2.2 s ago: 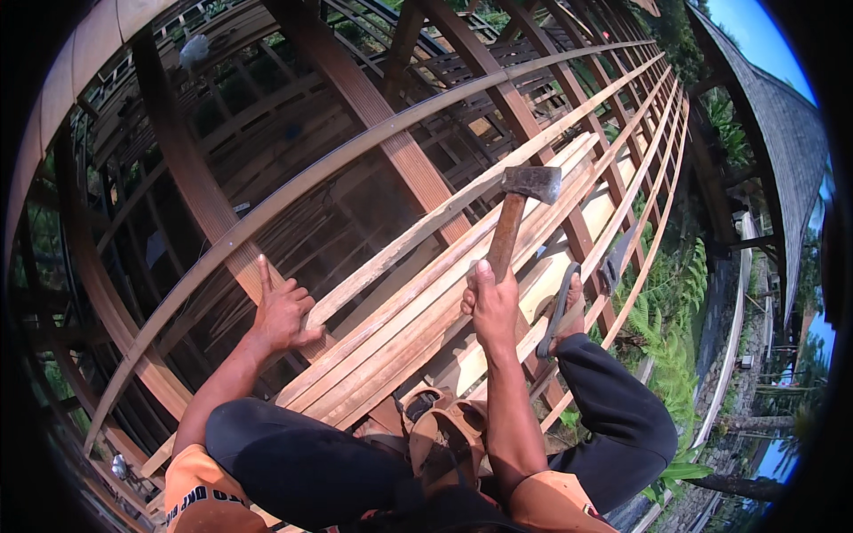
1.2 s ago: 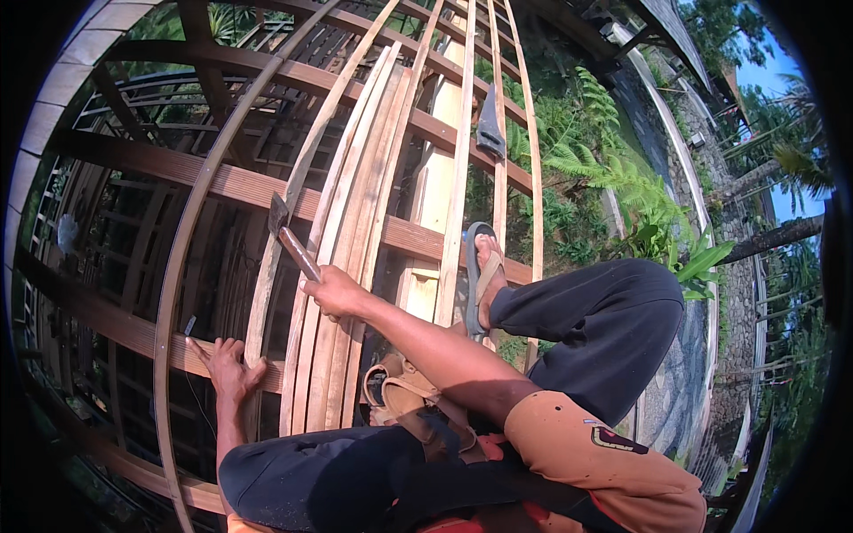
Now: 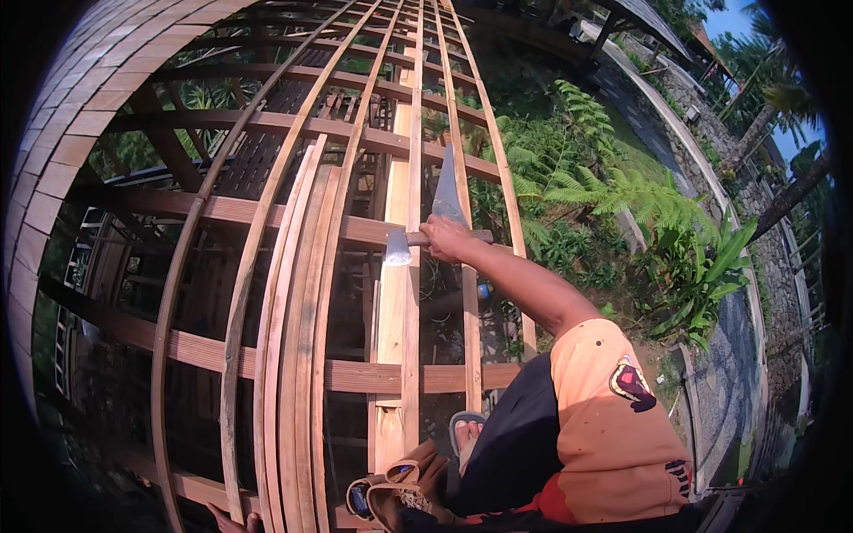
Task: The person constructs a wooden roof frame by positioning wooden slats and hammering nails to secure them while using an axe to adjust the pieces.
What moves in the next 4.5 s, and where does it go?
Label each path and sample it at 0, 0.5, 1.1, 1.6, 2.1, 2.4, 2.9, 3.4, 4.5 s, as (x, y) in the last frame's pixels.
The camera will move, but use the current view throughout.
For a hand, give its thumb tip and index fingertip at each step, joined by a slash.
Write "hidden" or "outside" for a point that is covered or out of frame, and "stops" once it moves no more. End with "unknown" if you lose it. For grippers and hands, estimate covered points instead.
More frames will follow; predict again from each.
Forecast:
axe with wooden handle: (418, 240) (434, 241) (447, 226) (467, 327) (411, 462) (392, 499) (387, 501) (394, 490) (513, 502)
hand saw: (446, 197) (439, 195) (447, 191) (449, 299) (375, 423) (383, 448) (385, 452) (377, 456) (385, 487)
left hand: (255, 517)/(210, 508) (254, 528)/(205, 516) (257, 526)/(207, 515) (261, 516)/(207, 500) (258, 515)/(214, 497) (261, 523)/(215, 506) (254, 528)/outside (258, 527)/outside outside
right hand: (426, 248)/(421, 235) (445, 252)/(440, 228) (463, 244)/(451, 222) (472, 346)/(472, 333) (418, 473)/(399, 445) (397, 508)/(400, 488) (392, 512)/(393, 490) (405, 503)/(393, 487) (505, 531)/(501, 487)

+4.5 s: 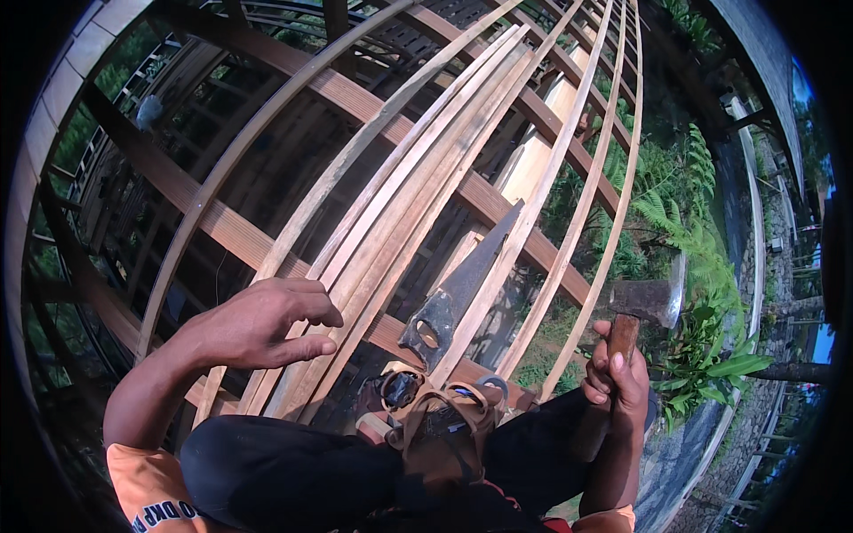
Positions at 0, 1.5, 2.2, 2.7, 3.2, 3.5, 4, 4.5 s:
axe with wooden handle: (626, 330) (632, 337) (631, 334) (639, 313) (635, 313) (625, 321) (631, 326) (634, 327)
small metal nail: hidden hidden hidden hidden hidden (348, 324) (344, 320) (338, 301)
left hand: (334, 356)/(326, 330) (427, 430)/(433, 425) (406, 424)/(412, 420) (394, 426)/(401, 423) (377, 342)/(370, 331) (361, 323)/(347, 320) (353, 326)/(345, 319) (341, 299)/(337, 298)
right hand: (620, 353)/(606, 324) (622, 372)/(598, 333) (631, 356)/(598, 343) (641, 329)/(613, 314) (634, 328)/(610, 320) (626, 335)/(601, 327) (630, 339)/(607, 331) (633, 341)/(611, 333)

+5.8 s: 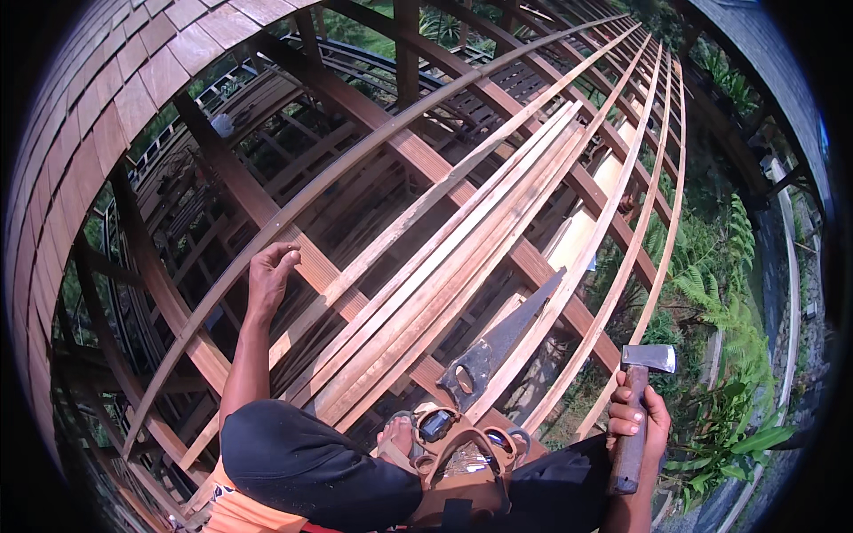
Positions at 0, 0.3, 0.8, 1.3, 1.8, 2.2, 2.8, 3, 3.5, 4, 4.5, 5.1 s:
axe with wooden handle: (637, 386) (596, 395) (459, 302) (362, 300) (363, 303) (406, 292) (427, 320) (411, 313) (415, 262) (443, 256) (453, 256) (477, 307)
small metal nail: (295, 249) (323, 248) (338, 275) (337, 280) (338, 281) (332, 290) stops
left hand: (295, 253)/(298, 251) (324, 251)/(328, 249) (341, 279)/(341, 275) (346, 283)/(343, 279) (347, 285)/(343, 281) (300, 304)/(290, 311) (311, 330)/(297, 349) (309, 330)/(296, 350) (304, 324)/(297, 351) stops
right hand: (650, 384)/(622, 373) (598, 402)/(585, 394) (459, 357)/(462, 330) (379, 333)/(380, 307) (377, 333)/(382, 312) (407, 335)/(410, 318) (417, 357)/(424, 350) (403, 353)/(411, 343) (383, 326)/(389, 296) (383, 320)/(399, 277) (396, 322)/(417, 285) (391, 327)/(410, 283)

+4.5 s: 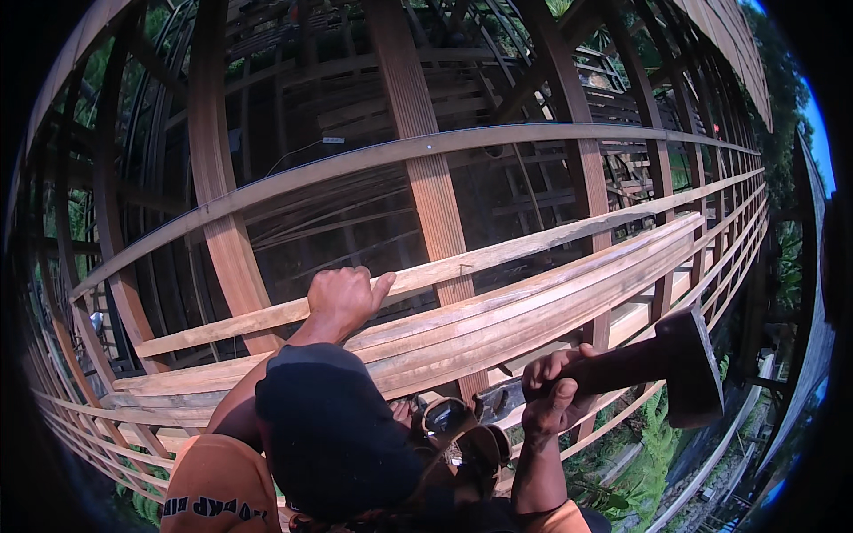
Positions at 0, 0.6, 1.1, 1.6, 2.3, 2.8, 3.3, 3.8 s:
axe with wooden handle: (640, 365) (646, 433) (672, 447) (686, 450) (484, 314) (486, 316) (622, 382) (706, 487)
right hand: (556, 384)/(577, 346) (557, 391)/(586, 353) (598, 409)/(614, 363) (604, 407)/(621, 359) (474, 352)/(480, 345) (491, 352)/(494, 347) (560, 399)/(573, 376) (645, 425)/(664, 387)

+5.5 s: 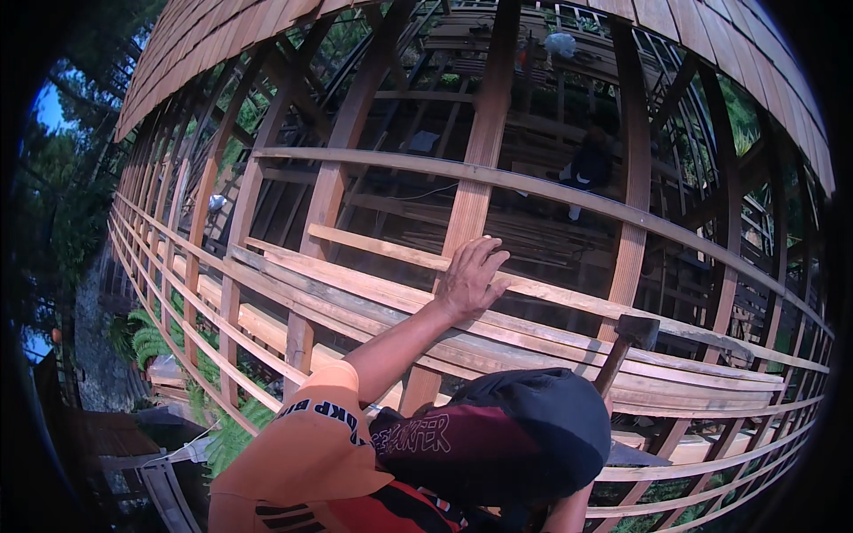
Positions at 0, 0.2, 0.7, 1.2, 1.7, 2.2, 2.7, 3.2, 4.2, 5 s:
axe with wooden handle: (620, 353) (615, 356) (597, 357) (573, 355) (569, 351) (562, 355) (567, 355) (573, 351) (574, 335) (551, 318)
left hand: (504, 283)/(497, 254) (298, 275)/(280, 271) (292, 320)/(295, 340) (285, 316)/(292, 340) (286, 319)/(297, 342) (291, 323)/(300, 346) (291, 326)/(301, 346) (297, 331)/(312, 344) (219, 257)/(211, 270) (260, 220)/(238, 223)
right hand: (588, 385)/(585, 395) (581, 392)/(580, 399) (567, 388)/(572, 390) (555, 363)/(560, 365) (552, 359)/(567, 345) (556, 375)/(566, 352) (559, 376)/(566, 352) (567, 376)/(572, 348) (563, 344)/(581, 323) (540, 330)/(550, 324)

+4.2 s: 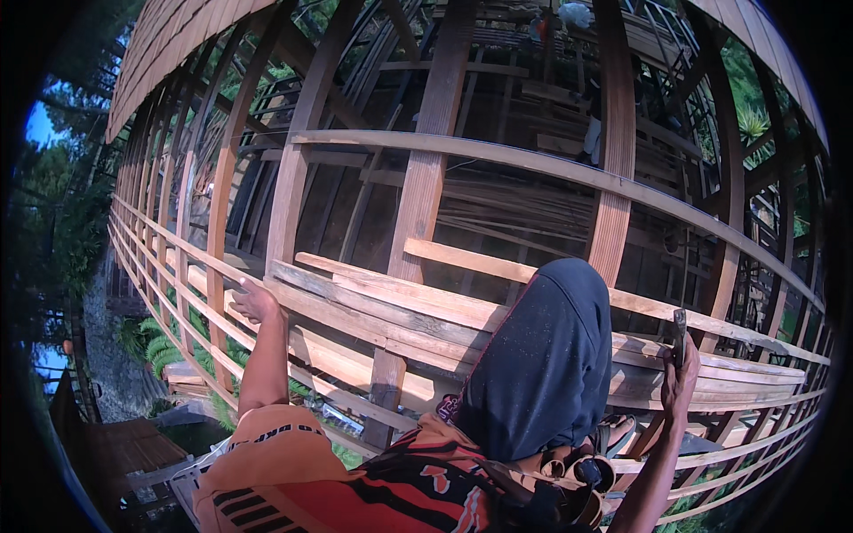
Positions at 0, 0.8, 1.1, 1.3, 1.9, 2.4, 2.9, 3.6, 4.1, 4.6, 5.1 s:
axe with wooden handle: (680, 346) (656, 328) (647, 319) (638, 318) (653, 315) hidden hidden (665, 310) (629, 313) (627, 312) (634, 315)
left hand: (249, 277)/(239, 293) (295, 225)/(265, 230) (290, 223)/(262, 220) (242, 265)/(223, 273) (348, 358)/(323, 368) (357, 360)/(341, 370) (356, 362)/(342, 369) (354, 354)/(335, 362) (341, 365)/(321, 373) stops
right hand: (669, 355)/(686, 335) (646, 341)/(656, 335) (637, 331)/(645, 330) (629, 326)/(639, 327) (642, 333)/(655, 319) (651, 319)/(659, 308) (649, 314)/(658, 305) (658, 324)/(665, 313) (631, 327)/(641, 322) stops

